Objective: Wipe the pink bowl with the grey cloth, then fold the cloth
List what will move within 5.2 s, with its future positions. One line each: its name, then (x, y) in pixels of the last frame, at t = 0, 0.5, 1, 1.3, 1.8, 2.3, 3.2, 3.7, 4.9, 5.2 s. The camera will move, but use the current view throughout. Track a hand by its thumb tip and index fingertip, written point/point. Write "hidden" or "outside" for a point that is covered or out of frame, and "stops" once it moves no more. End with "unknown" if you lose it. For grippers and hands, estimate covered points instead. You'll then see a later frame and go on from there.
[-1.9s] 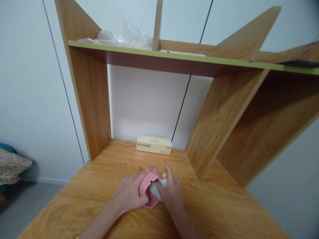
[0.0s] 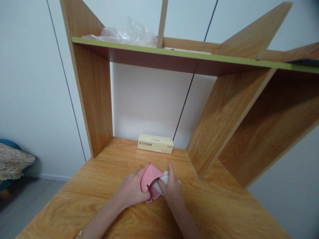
pink faceted bowl: (152, 183) (154, 174) (153, 182) (153, 180) (153, 181) (153, 175) (154, 185) (153, 175) (153, 185) (154, 177)
left hand: (148, 192)/(150, 164) (155, 185)/(144, 161) (148, 191)/(151, 164) (146, 188)/(150, 163) (149, 181)/(145, 158) (150, 185)/(144, 162) (149, 192)/(154, 166) (150, 184)/(148, 162) (151, 188)/(150, 164) (156, 191)/(146, 162)

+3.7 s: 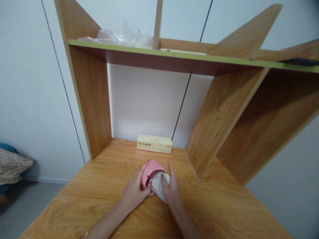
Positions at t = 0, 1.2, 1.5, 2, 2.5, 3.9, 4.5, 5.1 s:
pink faceted bowl: (153, 175) (152, 185) (154, 177) (152, 184) (151, 182) (151, 183) (152, 182) (155, 177)
left hand: (150, 184)/(147, 162) (150, 188)/(149, 164) (156, 191)/(145, 162) (146, 190)/(149, 165) (147, 191)/(149, 163) (148, 190)/(149, 162) (146, 192)/(151, 163) (152, 186)/(144, 160)

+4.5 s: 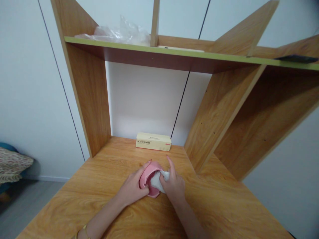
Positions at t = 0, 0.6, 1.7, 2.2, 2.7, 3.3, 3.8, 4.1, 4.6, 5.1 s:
pink faceted bowl: (151, 179) (153, 173) (151, 178) (143, 170) (136, 163) (153, 162) (177, 167) stops
grey cloth: (158, 181) (158, 182) (157, 181) (156, 177) (145, 201) (139, 206) (139, 206) (139, 206) (142, 202) (147, 188)
left hand: (145, 188)/(150, 161) (151, 182)/(143, 158) (146, 184)/(145, 161) (137, 171)/(137, 159) (131, 160)/(132, 163) (135, 161)/(135, 158) (136, 162)/(141, 169) (139, 173)/(135, 185) (122, 211)/(131, 198) (127, 183)/(126, 185)
right hand: (163, 174)/(168, 158) (164, 174)/(170, 161) (161, 172)/(165, 158) (162, 169)/(168, 161) (149, 185)/(153, 184) (163, 163)/(160, 160) (188, 167)/(186, 166) (176, 169)/(173, 166) (158, 192)/(161, 189) (168, 198)/(168, 182)

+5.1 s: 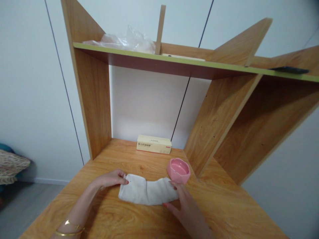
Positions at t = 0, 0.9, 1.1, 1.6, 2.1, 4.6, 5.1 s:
grey cloth: (148, 191) (147, 191) (148, 190) (147, 191) (147, 211) stops
left hand: (129, 186)/(127, 189) (119, 177)/(119, 176) (121, 177)/(122, 175) (121, 183)/(123, 180) (121, 198)/(121, 196) (116, 212)/(106, 216) (113, 216)/(100, 218)
right hand: (169, 202)/(169, 186) (183, 201)/(185, 203) (180, 192)/(180, 193) (176, 193)/(174, 192) unknown

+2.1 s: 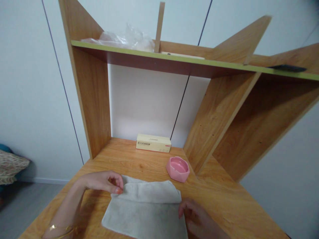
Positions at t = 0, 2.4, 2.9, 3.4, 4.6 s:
grey cloth: (147, 208) (147, 208) (146, 210) (145, 211) (156, 224)
left hand: (121, 196)/(121, 194) (116, 210)/(107, 214) (113, 213)/(101, 215) (121, 184)/(125, 177) (144, 235)/(151, 222)

